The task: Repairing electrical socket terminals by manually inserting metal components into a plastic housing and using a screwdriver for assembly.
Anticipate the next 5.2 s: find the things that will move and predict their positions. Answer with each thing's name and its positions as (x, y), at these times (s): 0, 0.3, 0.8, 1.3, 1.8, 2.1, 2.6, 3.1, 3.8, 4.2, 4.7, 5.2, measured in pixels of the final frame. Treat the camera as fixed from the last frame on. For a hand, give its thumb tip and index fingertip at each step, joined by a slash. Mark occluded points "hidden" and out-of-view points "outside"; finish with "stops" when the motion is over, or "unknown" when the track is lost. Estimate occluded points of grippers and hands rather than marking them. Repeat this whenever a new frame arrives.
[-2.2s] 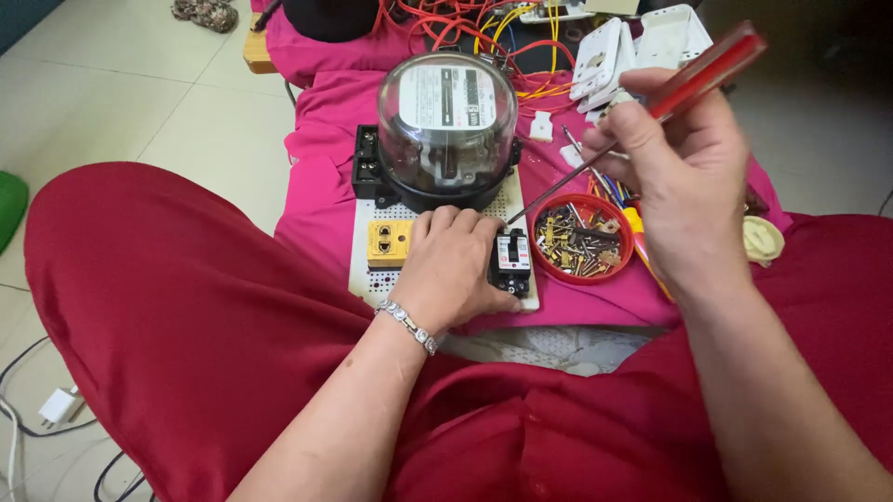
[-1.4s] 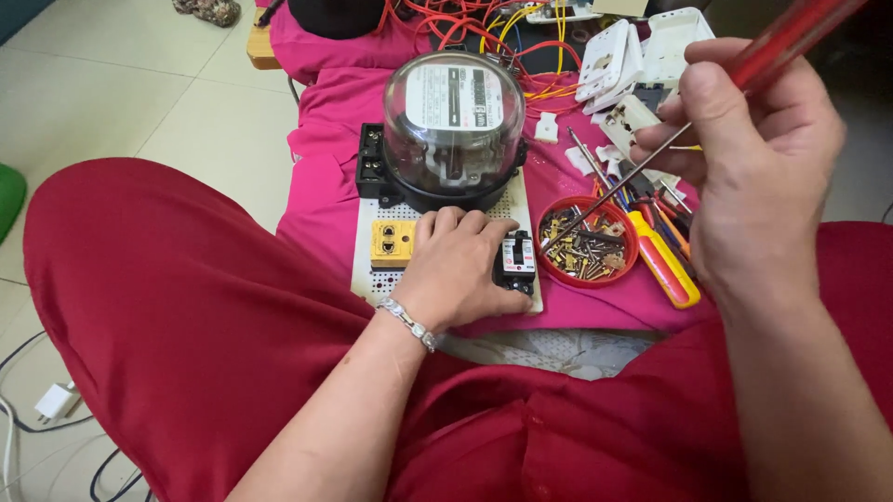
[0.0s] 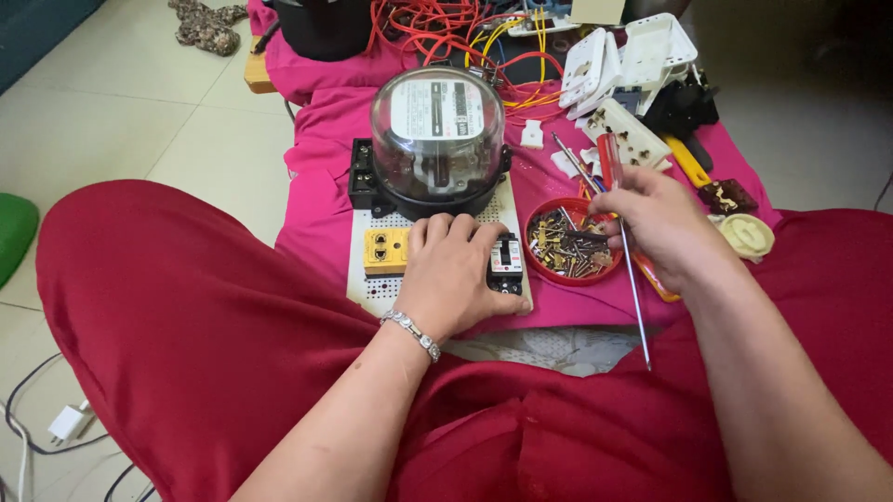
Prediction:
red-handled screwdriver: (624, 240) (635, 245) (603, 197) (585, 196) (589, 205) (589, 205) (589, 205) hidden hidden hidden hidden hidden
white board with electric meter, yellow socket and breaker: (438, 219) (438, 219) (438, 219) (438, 219) (444, 224) (440, 229) (434, 233) (442, 195) (441, 201) (305, 164) (328, 142) (326, 136)
round green motor assembly with copper coils: hidden hidden hidden hidden hidden hidden hidden hidden hidden (471, 103) (507, 105) (513, 118)
left hand: (526, 307)/(499, 230) (526, 302)/(502, 225) (382, 175)/(381, 156) (341, 205)/(324, 206) (373, 188)/(362, 197) (372, 181)/(363, 194) (362, 181)/(362, 184) (396, 149)/(370, 177) (346, 174)/(369, 173) (232, 189)/(247, 168) (286, 165)/(285, 164) (293, 157)/(290, 161)
right hand: (590, 195)/(601, 182) (607, 202)/(617, 180) (606, 201)/(601, 166) (593, 201)/(585, 183) (528, 242)/(532, 248) (513, 274)/(535, 257) (479, 292)/(520, 259) (532, 233)/(562, 208) (554, 233)/(573, 195) (520, 104)/(489, 120) (524, 119)/(528, 132) (540, 133)/(544, 135)

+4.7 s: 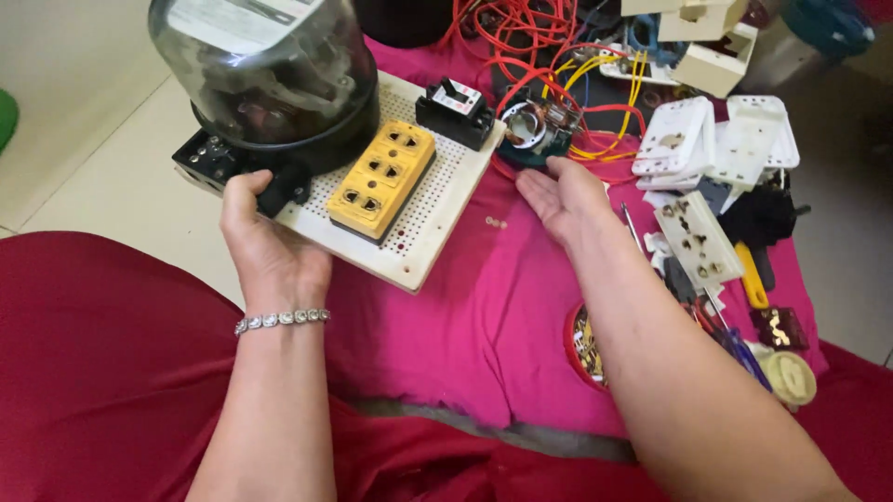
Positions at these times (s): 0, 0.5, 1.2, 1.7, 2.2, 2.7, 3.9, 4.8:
white board with electric meter, yellow socket and breaker: (328, 156) (324, 141) (320, 127) (335, 126) (347, 133) (347, 139) (370, 127) (370, 127)
round green motor assembly with copper coils: (537, 132) (540, 147) (517, 203) (516, 196) (522, 189) (515, 193) (449, 262) (460, 270)
left hand: (265, 171)/(263, 164) (276, 157)/(270, 157) (280, 140)/(252, 141) (304, 137)/(281, 148) (328, 161)/(296, 180) (331, 157)/(285, 200) (418, 175)/(375, 145) (434, 186)/(391, 166)
right hand: (553, 155)/(551, 166) (567, 174)/(567, 173) (556, 221)/(551, 217) (549, 218)/(546, 213) (558, 211)/(555, 204) (553, 215)/(549, 208) (494, 255)/(482, 247) (499, 254)/(490, 237)

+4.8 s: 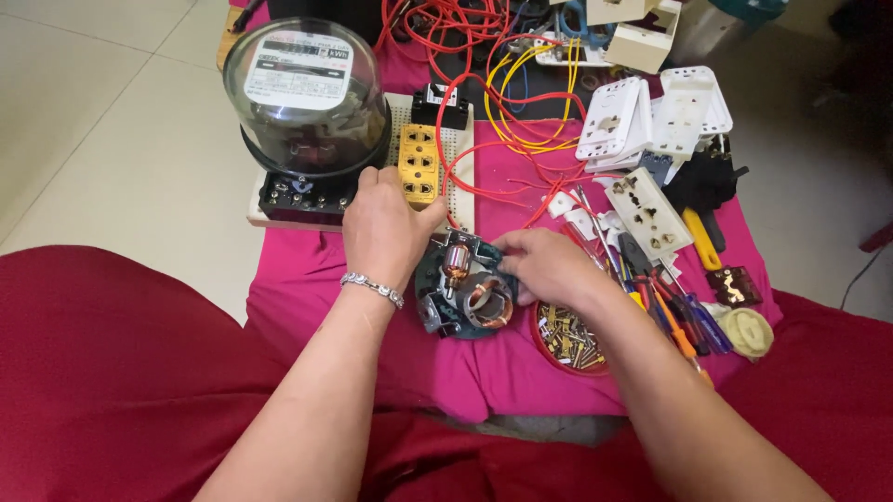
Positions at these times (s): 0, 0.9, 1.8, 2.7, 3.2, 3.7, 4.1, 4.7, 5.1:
round green motor assembly with copper coils: (467, 287) (487, 270) (511, 259) (541, 212) (552, 234) stops
cream multi-outlet socket block: (647, 213) (647, 213) (647, 213) (638, 198) (612, 206) (651, 209) (524, 288) (466, 291) (474, 295)
small white cloth wad: (716, 311) (716, 311) (716, 311) (716, 311) (716, 311) (716, 311) (728, 294) (749, 265) (704, 247)
left hand: (440, 205)/(397, 186) (454, 204)/(412, 174) (465, 254)/(462, 244) (500, 228)/(502, 213) (498, 271)/(480, 240) (505, 295)/(480, 243) (510, 301)/(509, 270) (449, 306)/(449, 279) (458, 311)/(450, 280)
right hand: (504, 267)/(495, 248) (644, 230)/(639, 223) (686, 266)/(679, 259) (694, 234)/(699, 244) (654, 230)/(670, 231) (700, 241)/(692, 242) (705, 299)/(705, 287) (771, 288)/(774, 280) (722, 291)/(703, 258)

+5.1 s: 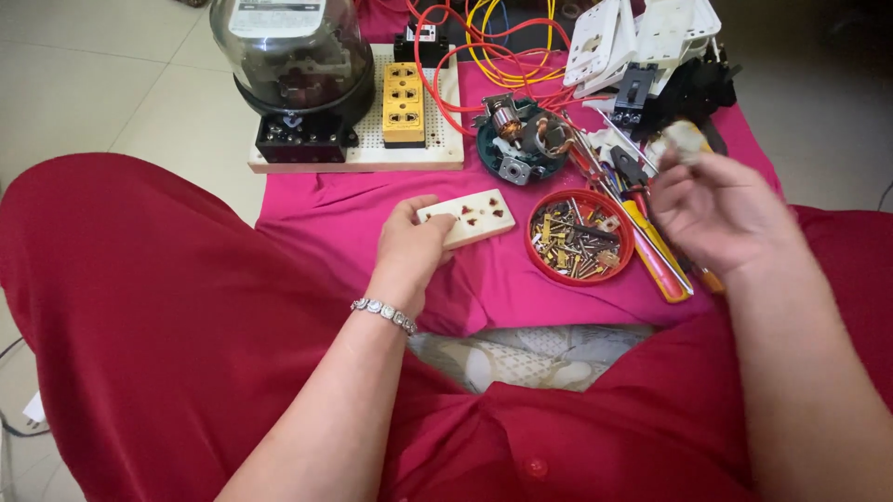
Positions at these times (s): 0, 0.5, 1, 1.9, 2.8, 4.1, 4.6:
cream multi-outlet socket block: (466, 219) (465, 217) (447, 219) (444, 220) (464, 220) stops
small white cloth wad: (682, 141) (472, 179) (432, 219) (428, 222) (461, 217) (484, 202) (483, 202)
left hand: (445, 220)/(438, 201) (455, 235)/(429, 200) (452, 234)/(437, 208) (449, 233)/(443, 210) (461, 231)/(444, 199) stops
right hand: (690, 157)/(672, 137) (469, 186)/(476, 163) (446, 215)/(443, 204) (439, 221)/(434, 211) (470, 218)/(466, 210) (491, 199)/(492, 196) (493, 200)/(492, 197)

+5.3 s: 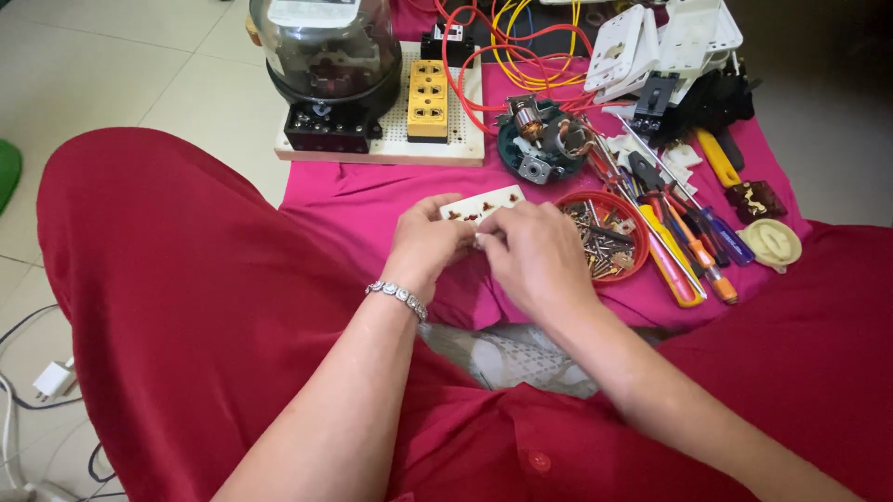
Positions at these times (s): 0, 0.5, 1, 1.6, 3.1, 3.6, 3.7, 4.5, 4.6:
cream multi-outlet socket block: (483, 209) (484, 210) (481, 209) (477, 216) (475, 222) (468, 224) (471, 225) (462, 234) (469, 229)
small white cloth wad: (477, 240) hidden hidden (486, 236) (474, 215) (465, 211) stops
left hand: (473, 228)/(458, 200) (446, 203)/(455, 198) (445, 202)/(455, 200) (447, 203)/(455, 199) (445, 206)/(455, 200) (447, 205)/(455, 200) (451, 205)/(457, 203) (445, 200)/(452, 206) (454, 199)/(452, 206)
right hand: (488, 241)/(484, 237) (471, 247)/(467, 242) (467, 243)/(463, 240) (493, 231)/(489, 232) (481, 211)/(480, 210) (475, 217)/(474, 216) (471, 199)/(474, 196) (460, 213)/(460, 209) (477, 204)/(478, 201)

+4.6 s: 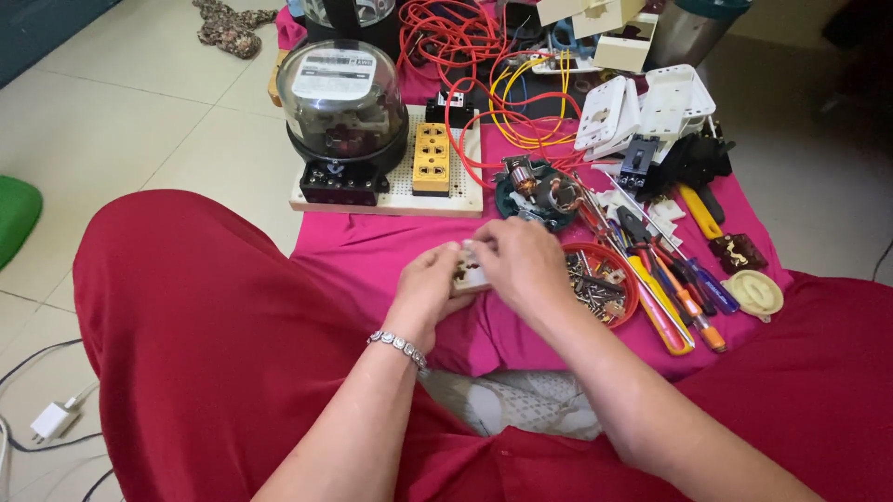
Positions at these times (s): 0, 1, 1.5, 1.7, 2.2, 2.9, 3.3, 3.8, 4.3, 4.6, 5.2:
cream multi-outlet socket block: (472, 271) (462, 260) (470, 258) (491, 257) (487, 254) (493, 259) (481, 228) (492, 234) (488, 230) stops
small white cloth wad: (469, 248) hidden hidden (517, 234) (496, 236) (516, 234) (494, 203) (503, 212) (517, 221) (487, 210) (491, 214)
left hand: (457, 243)/(456, 248) (475, 269)/(485, 263) (476, 271)/(480, 259) (490, 278)/(481, 253) (492, 277)/(484, 253) (501, 281)/(493, 259) (504, 241)/(494, 222) (511, 247)/(496, 233) (505, 239)/(490, 231) stops
right hand: (479, 247)/(480, 244) (472, 243)/(474, 241) (476, 241)/(481, 240) (518, 230)/(524, 234) (499, 233)/(504, 236) (509, 238)/(509, 229) (505, 208)/(504, 201) (513, 214)/(513, 209) (521, 222)/(525, 223) (498, 215)/(499, 210) (503, 215)/(506, 214)

